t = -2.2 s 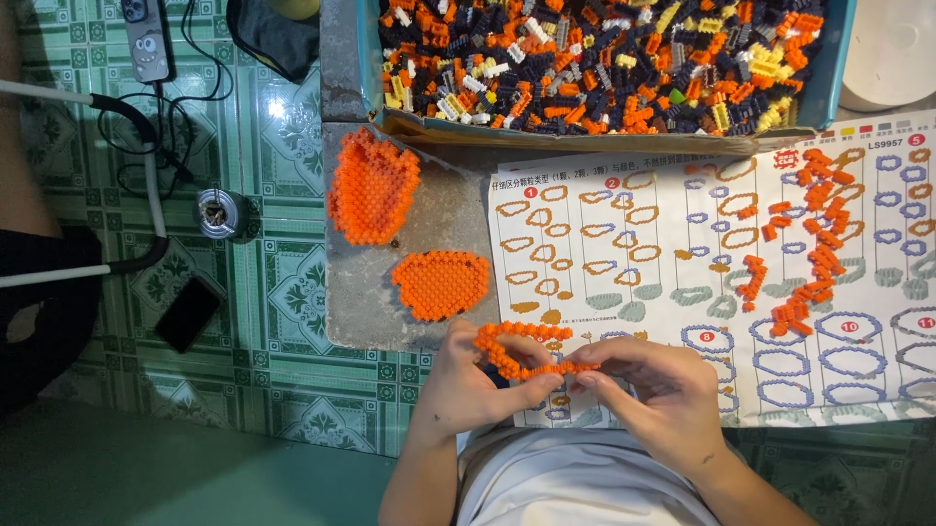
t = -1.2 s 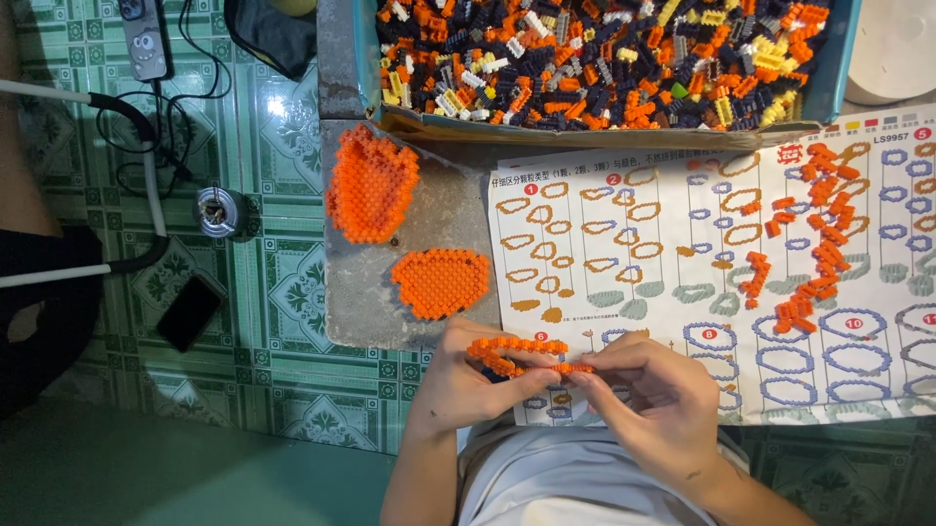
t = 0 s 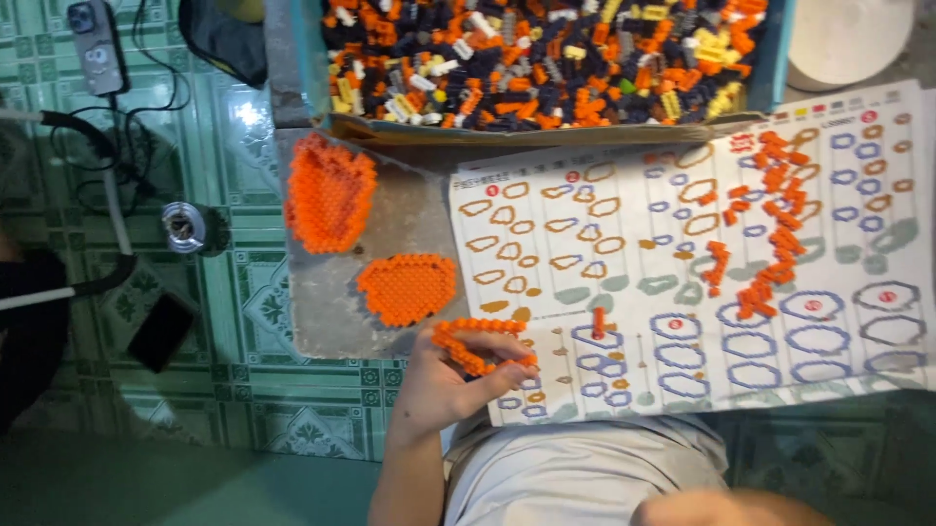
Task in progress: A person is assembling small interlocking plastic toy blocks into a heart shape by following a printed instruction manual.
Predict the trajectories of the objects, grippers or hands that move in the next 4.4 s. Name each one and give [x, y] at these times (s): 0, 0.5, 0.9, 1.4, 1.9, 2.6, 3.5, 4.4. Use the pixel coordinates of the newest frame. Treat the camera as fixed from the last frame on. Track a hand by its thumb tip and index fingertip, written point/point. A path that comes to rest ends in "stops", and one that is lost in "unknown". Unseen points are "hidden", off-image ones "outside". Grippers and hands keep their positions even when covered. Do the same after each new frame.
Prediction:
short orange block segment: [598, 321] [598, 321] [598, 321] hidden hidden hidden [600, 319] [547, 347]
left hand: [518, 376]/[518, 358] [522, 372]/[526, 348] [521, 372]/[529, 346] [523, 364]/[523, 333] stops
right hand: [641, 441]/[645, 408] [692, 381]/[689, 352] [707, 286]/[712, 270] [566, 361]/[558, 339] [556, 356]/[544, 338] [555, 356]/[545, 338] [620, 338]/[594, 311] [560, 357]/[556, 342]

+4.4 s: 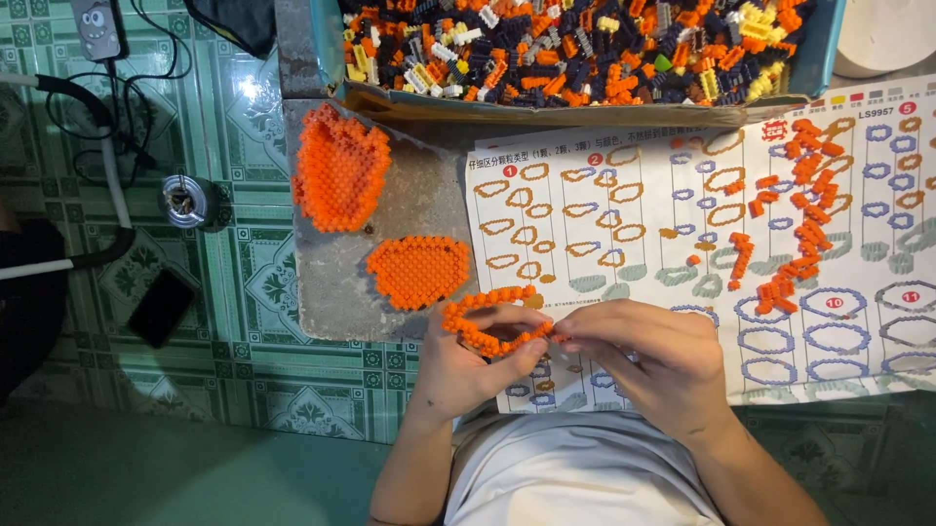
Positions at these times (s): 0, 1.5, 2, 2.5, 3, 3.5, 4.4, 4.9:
short orange block segment: [562, 339] [563, 335] [564, 334] [563, 333] [565, 339] [563, 327] stops
right hand: [574, 350]/[571, 334] [575, 352]/[568, 330] [573, 351]/[568, 328] [575, 351]/[569, 323] [572, 362]/[564, 332] [571, 344]/[567, 313] [565, 340]/[565, 309] [563, 349]/[565, 322]

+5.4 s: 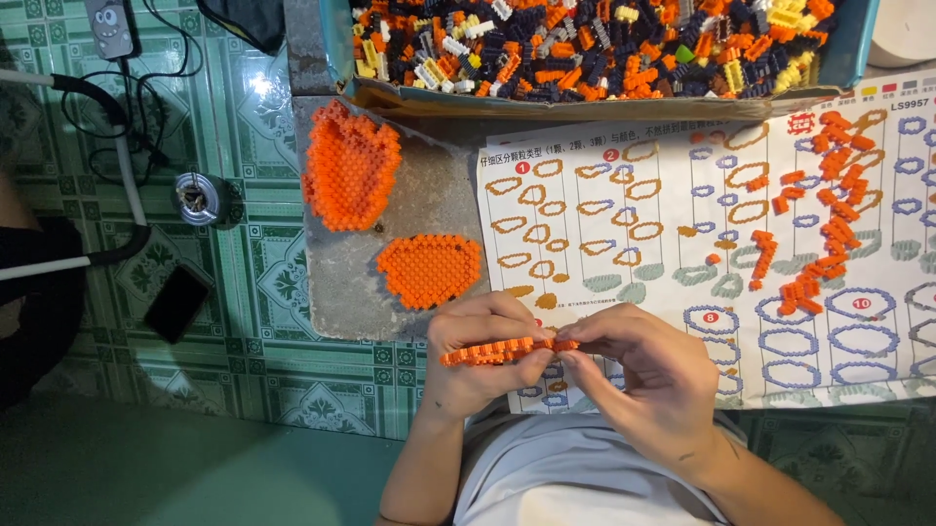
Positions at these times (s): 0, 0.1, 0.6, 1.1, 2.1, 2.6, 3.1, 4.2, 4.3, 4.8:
curved chain of orange blocks: [500, 351] [500, 352] [499, 353] [500, 352] [494, 336] [479, 329] [486, 325] [502, 328] stops
small orange block: [756, 183] [756, 183] [756, 183] [756, 183] [756, 186] [747, 233] [623, 316] [579, 321] stops
right hand: [567, 363]/[574, 336] [565, 366]/[573, 338] [563, 366]/[571, 340] [563, 361]/[573, 332] [773, 205]/[758, 174] [756, 257]/[752, 226] [633, 331]/[623, 303] [594, 334]/[589, 315] [591, 335]/[587, 314] [587, 339]/[584, 319]

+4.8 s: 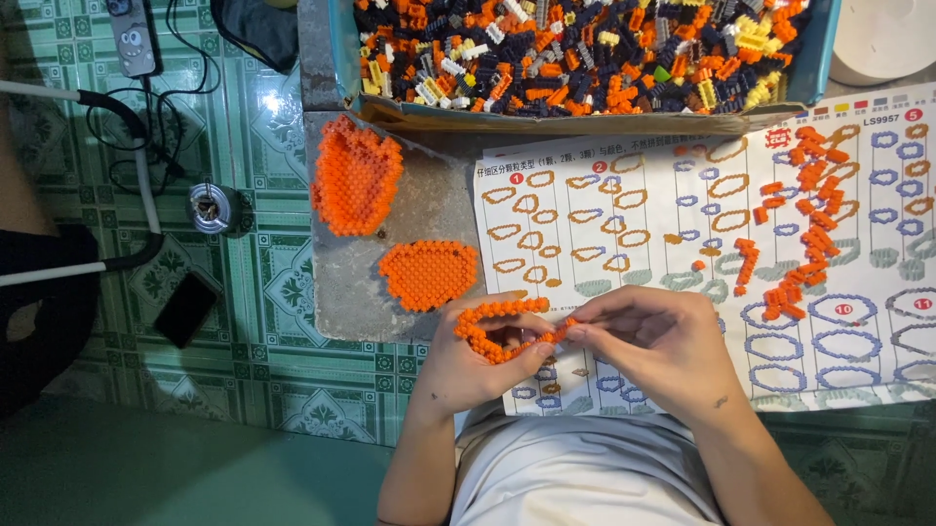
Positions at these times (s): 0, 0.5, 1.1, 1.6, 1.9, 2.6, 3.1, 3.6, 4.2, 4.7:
curved chain of orange blocks: [500, 330] [500, 331] [501, 329] [502, 327] [503, 328] [502, 330] [504, 332] [508, 332] [512, 337] [520, 346]
small orange block: [760, 215] [760, 215] [760, 215] [760, 215] [753, 219] [666, 276] [599, 319] [587, 325] [583, 331] [590, 339]
left hand: [546, 347]/[547, 337] [544, 360]/[551, 341] [541, 359]/[549, 338] [542, 360]/[550, 336] [540, 360]/[548, 337] [537, 362]/[548, 339] [539, 362]/[549, 342] [544, 364]/[554, 344] [547, 371]/[558, 349] [551, 376]/[560, 353]
right hand: [581, 340]/[579, 321] [582, 333]/[577, 314] [675, 300]/[669, 274] [784, 231]/[807, 217] [758, 231]/[780, 218] [646, 332]/[630, 313] [614, 336]/[604, 313] [600, 339]/[586, 316] [597, 346]/[581, 324] [599, 361]/[588, 337]

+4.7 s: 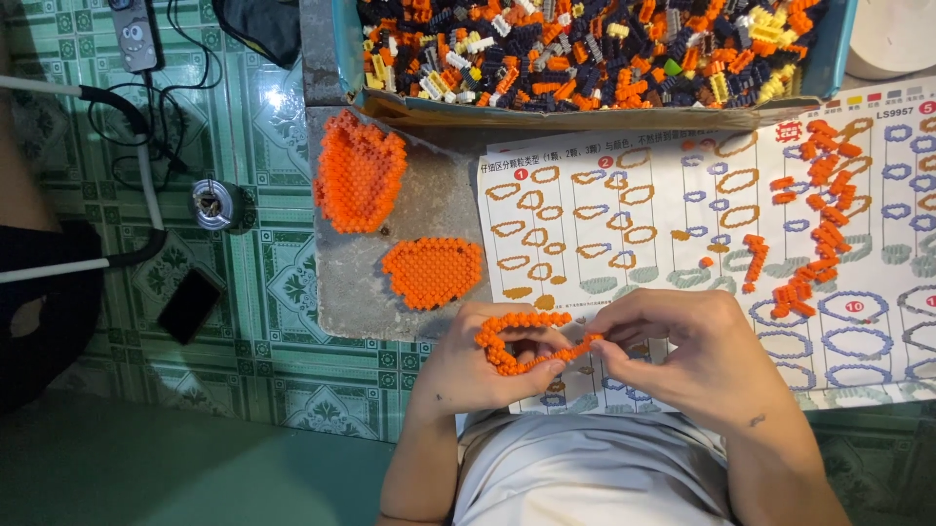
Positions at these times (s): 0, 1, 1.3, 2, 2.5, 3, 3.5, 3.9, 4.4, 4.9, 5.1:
curved chain of orange blocks: [522, 343] [517, 333] [516, 334] [514, 334] [542, 351] [557, 359] stops
left hand: [554, 374]/[563, 351] [551, 372]/[559, 347] [552, 373]/[560, 349] [552, 370]/[557, 347] [547, 368]/[561, 325] [542, 349]/[553, 322] stops
right hand: [603, 360]/[591, 335] [602, 345]/[591, 327] [603, 347]/[592, 328] [594, 347]/[585, 322] [613, 334]/[597, 319] [617, 327]/[605, 308] [619, 330]/[606, 311] [638, 328]/[628, 302] [737, 269]/[752, 234] [750, 263]/[753, 236] [763, 266]/[758, 239]

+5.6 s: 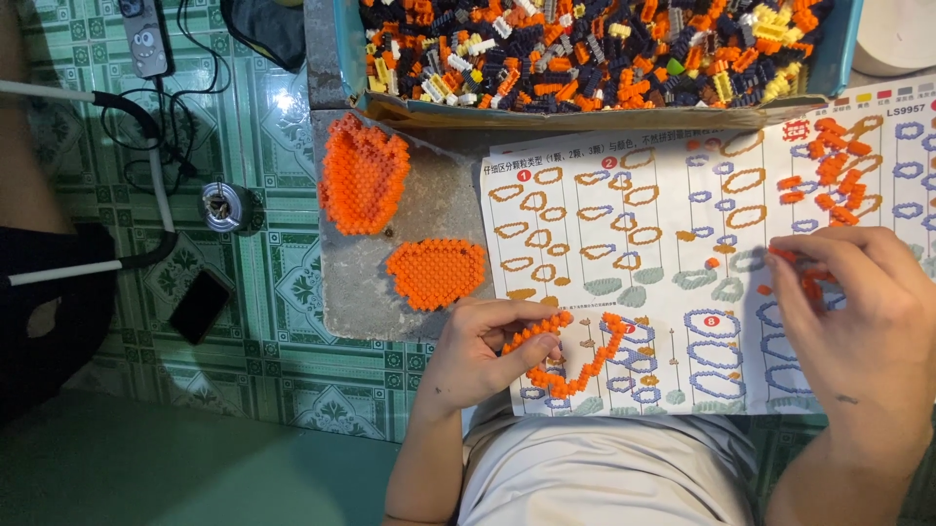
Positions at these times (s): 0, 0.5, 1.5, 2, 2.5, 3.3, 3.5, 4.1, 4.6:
curved chain of orange blocks: [563, 357] [562, 355] [556, 360] [553, 341] [537, 334] [536, 324] [536, 332] stops
left hand: [548, 347]/[557, 318] [548, 346]/[557, 317] [542, 352]/[554, 325] [474, 344]/[551, 294] [569, 346]/[576, 325] [589, 380]/[590, 336] [588, 383]/[591, 348] stops
right hand: [781, 267]/[789, 242] [654, 341]/[649, 308] [621, 364]/[614, 318] [626, 362]/[619, 325] [661, 337]/[658, 298] [663, 379]/[656, 354] [637, 375]/[639, 351] [628, 378]/[628, 359] [625, 380]/[623, 360]

